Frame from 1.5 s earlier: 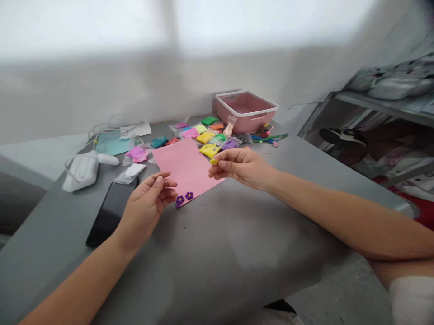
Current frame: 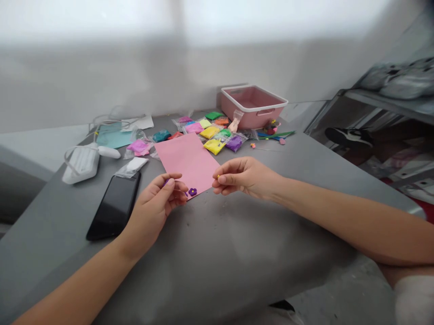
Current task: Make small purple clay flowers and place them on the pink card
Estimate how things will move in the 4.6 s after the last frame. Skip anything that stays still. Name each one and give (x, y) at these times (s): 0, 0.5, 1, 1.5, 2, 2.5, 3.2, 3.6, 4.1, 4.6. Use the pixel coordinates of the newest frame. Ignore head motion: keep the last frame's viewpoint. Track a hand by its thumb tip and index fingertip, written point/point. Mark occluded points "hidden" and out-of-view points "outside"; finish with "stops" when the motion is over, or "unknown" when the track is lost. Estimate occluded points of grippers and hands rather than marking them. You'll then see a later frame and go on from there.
yellow clay strip: hidden hidden hidden (221, 171) hidden hidden (226, 185) hidden hidden hidden
purple clay lump: (167, 181) (167, 182) (167, 181) (168, 180) (174, 185) (189, 191) (194, 190) (194, 191) (190, 191) (167, 185)
left hand: (177, 177)/(180, 177) (178, 178)/(181, 177) (179, 178)/(181, 177) (182, 177)/(181, 176) (175, 173)/(187, 183) (198, 195)/(196, 186) (194, 189)/(199, 184) (196, 190)/(199, 186) (197, 192)/(198, 187) (161, 176)/(178, 187)
right hand: (217, 179)/(213, 177) (219, 177)/(226, 181) (222, 178)/(214, 177) (221, 160)/(218, 179) (215, 179)/(221, 190) (215, 180)/(222, 191) (222, 167)/(222, 193) (213, 188)/(217, 193) (214, 186)/(217, 189) (212, 197)/(203, 192)

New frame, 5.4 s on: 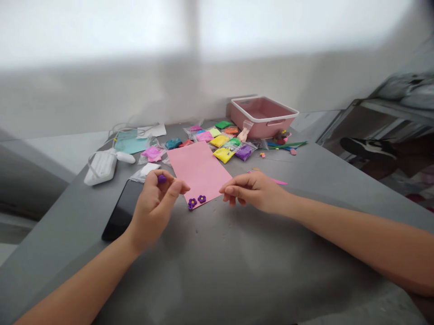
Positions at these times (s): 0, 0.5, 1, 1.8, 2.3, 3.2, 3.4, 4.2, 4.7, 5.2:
yellow clay strip: hidden hidden hidden hidden hidden (222, 204) (217, 196) (216, 198) (216, 199) hidden
purple clay lump: (161, 179) (172, 183) (174, 184) (176, 185) (177, 186) (172, 184) (171, 184) (174, 185) (174, 184) (177, 185)
left hand: (181, 179)/(172, 181) (193, 200)/(181, 187) (193, 202)/(182, 188) (176, 178)/(182, 179) (172, 179)/(183, 188) (166, 175)/(177, 184) (166, 176)/(177, 185) (169, 178)/(180, 188) (170, 177)/(179, 187) (186, 183)/(182, 176)
right hand: (222, 192)/(222, 198) (221, 195)/(228, 202) (219, 196)/(224, 204) (219, 201)/(232, 206) (223, 198)/(227, 205) (220, 201)/(221, 208) (221, 199)/(214, 200) (220, 210)/(221, 210) (220, 201)/(217, 200) (219, 202)/(224, 210)

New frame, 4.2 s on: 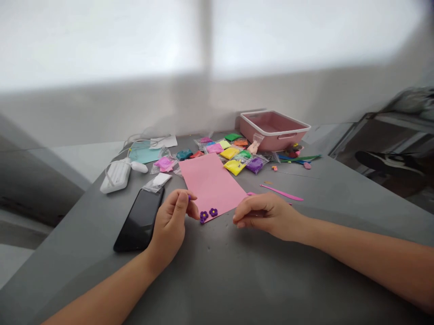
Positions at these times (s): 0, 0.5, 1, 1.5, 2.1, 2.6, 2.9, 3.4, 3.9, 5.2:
left hand: (185, 191)/(194, 200) (186, 189)/(194, 199) (201, 196)/(197, 188) (189, 189)/(195, 195) stops
right hand: (236, 226)/(235, 225) (236, 216)/(232, 215) (235, 217)/(239, 225) (237, 215)/(237, 220) (240, 209)/(239, 217) (238, 216)/(239, 219) (237, 218)/(228, 217) (237, 218)/(237, 212) (237, 212)/(232, 211) (238, 215)/(244, 220)

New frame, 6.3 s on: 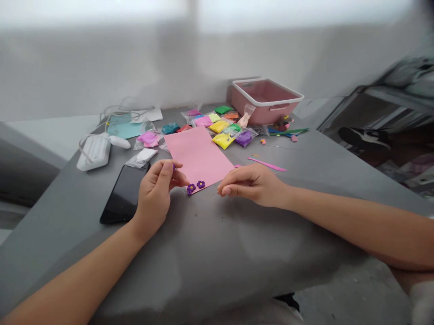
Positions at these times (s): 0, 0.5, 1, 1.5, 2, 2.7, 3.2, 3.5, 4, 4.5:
purple clay lump: (174, 167) (174, 168) (170, 166) (183, 175) (191, 182) stops
left hand: (171, 160)/(181, 167) (172, 159)/(181, 168) (178, 165)/(176, 151) (206, 182)/(192, 182) (224, 207)/(200, 190) (224, 201)/(196, 191) (223, 203)/(196, 192) (224, 203)/(197, 192) (221, 201)/(197, 192) (225, 203)/(196, 193)
right hand: (221, 192)/(219, 195) (221, 194)/(212, 189) (222, 193)/(217, 191) (224, 209)/(221, 204) (226, 212)/(218, 210) (231, 205)/(224, 204) (227, 206)/(223, 205) (230, 205)/(224, 205) (230, 205)/(222, 200) (228, 210)/(224, 207)

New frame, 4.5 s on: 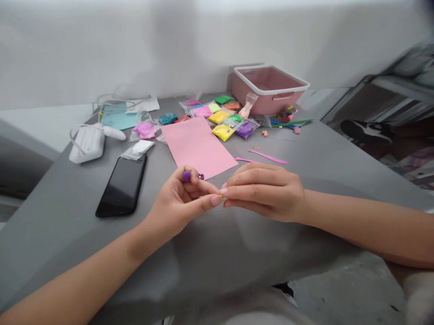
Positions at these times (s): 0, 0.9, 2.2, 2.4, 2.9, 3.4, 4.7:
yellow clay strip: (221, 194) hidden hidden hidden (172, 171) stops
purple clay lump: (186, 176) (191, 178) (164, 149) (159, 150) (159, 163) (156, 158) hidden
left hand: (225, 197)/(194, 186) (227, 201)/(199, 190) (194, 169)/(166, 163) (181, 167)/(161, 161) (166, 171)/(157, 169) (167, 168)/(160, 166) (219, 197)/(212, 180)
right hand: (227, 204)/(223, 201) (227, 207)/(226, 206) (219, 209)/(221, 207) (219, 211)/(218, 207) (214, 209)/(215, 205) (215, 209)/(212, 205) (222, 201)/(216, 197)

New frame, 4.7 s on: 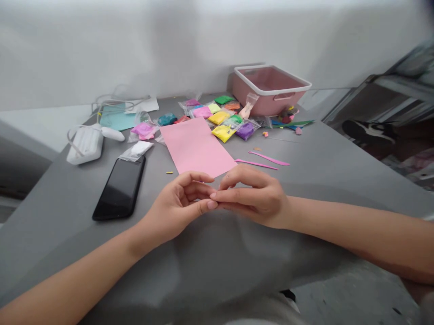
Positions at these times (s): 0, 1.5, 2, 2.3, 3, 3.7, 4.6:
purple clay lump: hidden hidden (209, 188) (212, 188) (219, 198) hidden (194, 187)
left hand: (218, 201)/(211, 183) (219, 204)/(213, 182) (210, 190)/(210, 180) (211, 191)/(211, 178) (221, 201)/(218, 200) (220, 200)/(218, 198) (208, 189)/(198, 183)
right hand: (221, 205)/(215, 201) (224, 205)/(218, 202) (232, 188)/(217, 186) (228, 192)/(218, 190) (225, 205)/(218, 197) (233, 195)/(227, 196) (229, 197)/(218, 197)

